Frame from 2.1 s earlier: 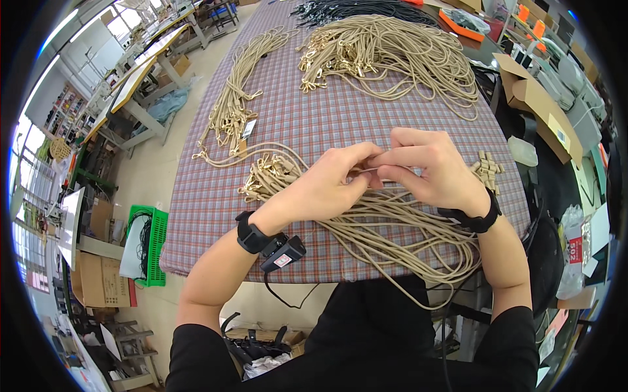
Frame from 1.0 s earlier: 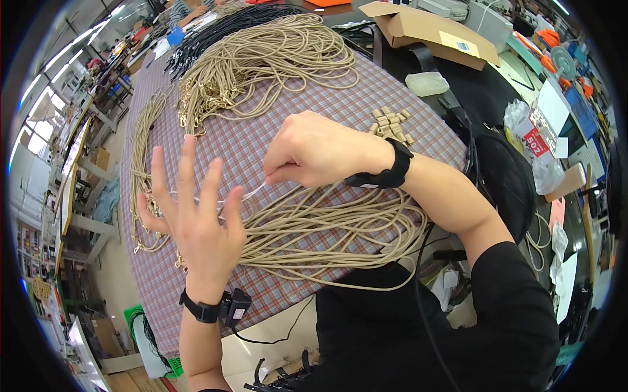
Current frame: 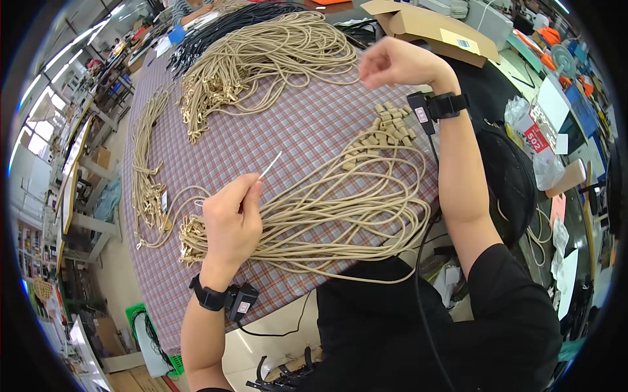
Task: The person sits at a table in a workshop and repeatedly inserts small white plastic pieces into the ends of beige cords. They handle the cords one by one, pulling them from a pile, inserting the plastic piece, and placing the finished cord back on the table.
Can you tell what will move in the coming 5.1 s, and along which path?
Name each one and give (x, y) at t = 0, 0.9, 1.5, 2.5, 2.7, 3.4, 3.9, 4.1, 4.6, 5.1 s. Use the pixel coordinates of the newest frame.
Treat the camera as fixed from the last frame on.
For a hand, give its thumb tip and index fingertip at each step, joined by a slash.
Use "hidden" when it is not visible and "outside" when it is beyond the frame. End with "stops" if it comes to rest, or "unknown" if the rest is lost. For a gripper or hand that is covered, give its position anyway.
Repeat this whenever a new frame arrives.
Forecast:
beige cord with gold clasps: (186, 191) (186, 191) (186, 191) (186, 191) (186, 191) (179, 191) (186, 195) (178, 211) (226, 130) (220, 134)
thin white plastic threading strip: (270, 166) (274, 168) (267, 164) (258, 183) (201, 202) (272, 135) (245, 173) (253, 142) hidden hidden
small beige sleeve: hidden hidden (288, 135) (266, 175) (265, 173) (259, 169) (255, 165) (261, 136) (317, 73) (311, 72)
left hand: (258, 185)/(258, 182) (263, 187)/(263, 182) (255, 182)/(257, 173) (264, 187)/(260, 168) (271, 188)/(264, 178) (250, 174)/(244, 175) (264, 181)/(251, 167) (226, 177)/(219, 167) (142, 197)/(141, 198) (142, 202)/(141, 201)
right hand: (368, 90)/(367, 84) (367, 109)/(368, 102) (292, 135)/(284, 132) (276, 175)/(276, 169) (280, 178)/(278, 170) (280, 153)/(274, 137) (273, 154)/(263, 150) (281, 125)/(277, 122) (322, 70)/(326, 72) (318, 68)/(318, 70)

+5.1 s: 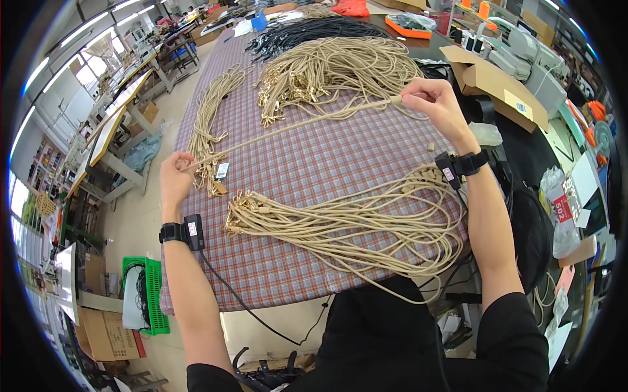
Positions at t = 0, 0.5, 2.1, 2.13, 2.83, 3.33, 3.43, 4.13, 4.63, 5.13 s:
beige cord with gold clasps: (292, 126) (294, 138) (253, 176) (253, 176) (245, 176) (243, 178) (244, 178) (256, 175) stops
small beige sleeve: (396, 100) (371, 116) (332, 181) (332, 181) (335, 182) (334, 181) (334, 183) hidden hidden hidden
left hand: (195, 163)/(194, 161) (191, 164)/(188, 169) (322, 187)/(325, 185) (322, 187)/(325, 185) (327, 188)/(329, 188) (328, 186)/(328, 186) (328, 185)/(328, 189) (342, 195)/(340, 193) (340, 199)/(329, 201) (336, 192)/(327, 195)
right hand: (404, 98)/(402, 99) (384, 118)/(381, 113) (345, 183)/(338, 174) (345, 184)/(338, 175) (347, 183)/(342, 177) (345, 185)/(343, 174) (347, 185)/(343, 175) (345, 193)/(360, 190) (351, 196)/(372, 187) (355, 187)/(377, 179)

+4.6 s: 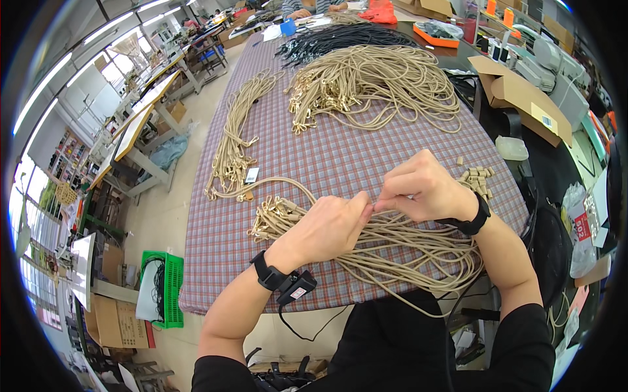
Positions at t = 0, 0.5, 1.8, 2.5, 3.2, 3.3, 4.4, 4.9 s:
beige cord with gold clasps: (289, 181) (285, 181) (279, 189) (278, 184) (277, 181) (273, 179) (368, 143) (377, 125)
thin white plastic threading strip: hidden (375, 197) (373, 178) (420, 132) (413, 163) (430, 147) (446, 122) (472, 111)
small beige sleeve: hidden hidden (361, 184) (357, 178) (362, 180) (352, 176) hidden hidden
left hand: (369, 211)/(358, 213) (366, 204)/(357, 207) (354, 192)/(343, 197) (351, 188)/(341, 192) (351, 186)/(343, 187) (342, 181)/(335, 183) (324, 166)/(317, 172) (307, 159)/(300, 166)
right hand: (380, 209)/(401, 201) (384, 200)/(406, 194) (387, 184)/(381, 177) (411, 160)/(412, 137) (406, 163)/(405, 164) (414, 153)/(412, 154) (428, 117)/(434, 123) (462, 85)/(461, 97)

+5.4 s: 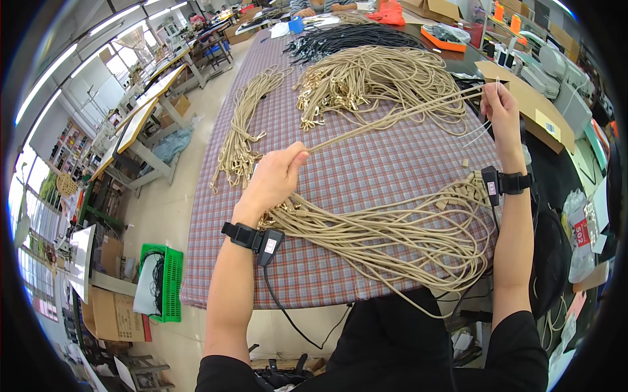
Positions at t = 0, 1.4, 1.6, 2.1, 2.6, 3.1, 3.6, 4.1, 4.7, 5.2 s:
beige cord with gold clasps: (392, 119) (387, 169) (389, 170) (444, 136) (459, 150) stops
thin white plastic threading strip: (486, 122) (399, 183) (406, 183) (402, 188) (398, 189) (392, 188) (395, 194) (399, 195) stops
left hand: (306, 153)/(298, 160) (354, 181)/(359, 161) (354, 181)/(359, 162) (367, 188)/(366, 176) (362, 186)/(363, 175) (365, 187)/(367, 176) (366, 187)/(366, 177) (367, 189)/(369, 178) (361, 189)/(367, 180) (354, 186)/(359, 176)
right hand: (487, 82)/(483, 96) (384, 180)/(378, 167) (385, 180)/(382, 170) (384, 183)/(385, 175) (381, 187)/(383, 175) (382, 187)/(382, 179) (382, 184)/(386, 182) (384, 187)/(389, 185) (385, 190)/(391, 188) (385, 185)/(390, 182)

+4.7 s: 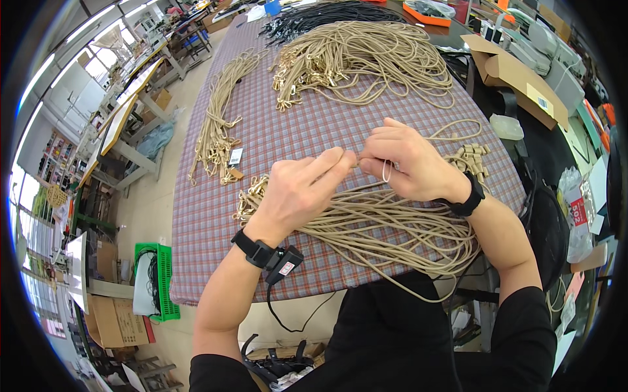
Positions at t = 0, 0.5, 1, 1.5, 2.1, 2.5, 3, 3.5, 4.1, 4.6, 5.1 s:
beige cord with gold clasps: (446, 125) (446, 124) (446, 123) (443, 126) (443, 126) (444, 126) (440, 129) (434, 133) (439, 131) (333, 89) (361, 189)
thin white plastic threading strip: (387, 171) (386, 173) (387, 156) (391, 154) (399, 150) (401, 150) (389, 149) (385, 159) (381, 159) (444, 93) (481, 88)
small beige sleeve: (355, 162) (345, 160) (351, 150) (352, 151) (355, 153) (354, 154) (350, 155) (345, 162) (348, 160) (238, 120) hidden
left hand: (341, 169)/(347, 159) (333, 166)/(337, 156) (336, 159)/(335, 150) (338, 153)/(338, 157) (340, 150)/(347, 155) (340, 148)/(350, 149) (339, 154)/(348, 145) (337, 158)/(343, 156) (336, 159)/(339, 158) (238, 127)/(239, 129) (253, 170)/(255, 170)
right hand: (367, 169)/(374, 167) (367, 163)/(372, 160) (366, 155)/(363, 150) (364, 155)/(365, 153) (364, 156)/(364, 156) (365, 157)/(362, 157) (362, 159)/(352, 154) (358, 167)/(354, 167) (361, 162)/(356, 162) (427, 85)/(418, 83) (461, 76)/(431, 95)

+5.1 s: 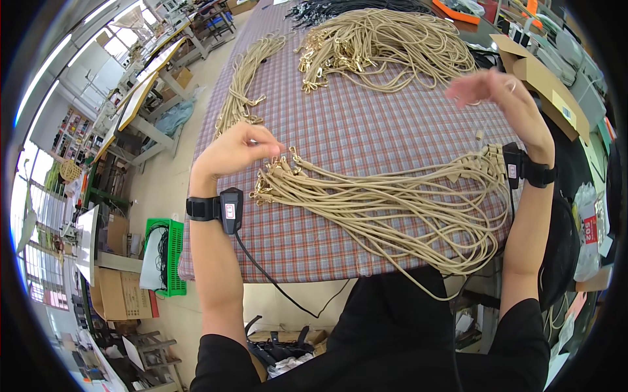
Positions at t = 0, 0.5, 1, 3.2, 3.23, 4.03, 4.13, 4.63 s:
thin white plastic threading strip: (510, 86) (463, 67) (458, 57) hidden hidden (420, 101) (407, 102) hidden
beige cord with gold clasps: hidden hidden hidden (429, 48) (423, 47) (357, 35) (359, 34) (318, 12)
left hand: (274, 148)/(275, 149) (259, 109)/(258, 99) (322, 81)/(326, 68) outside outside outside outside (90, 33)/(105, 13)
right hand: (491, 71)/(461, 88) (492, 46)/(479, 48) (460, 63)/(458, 59) (435, 83)/(421, 63) (440, 80)/(425, 61) (484, 122)/(433, 97) (436, 133)/(413, 91) (420, 103)/(425, 67)

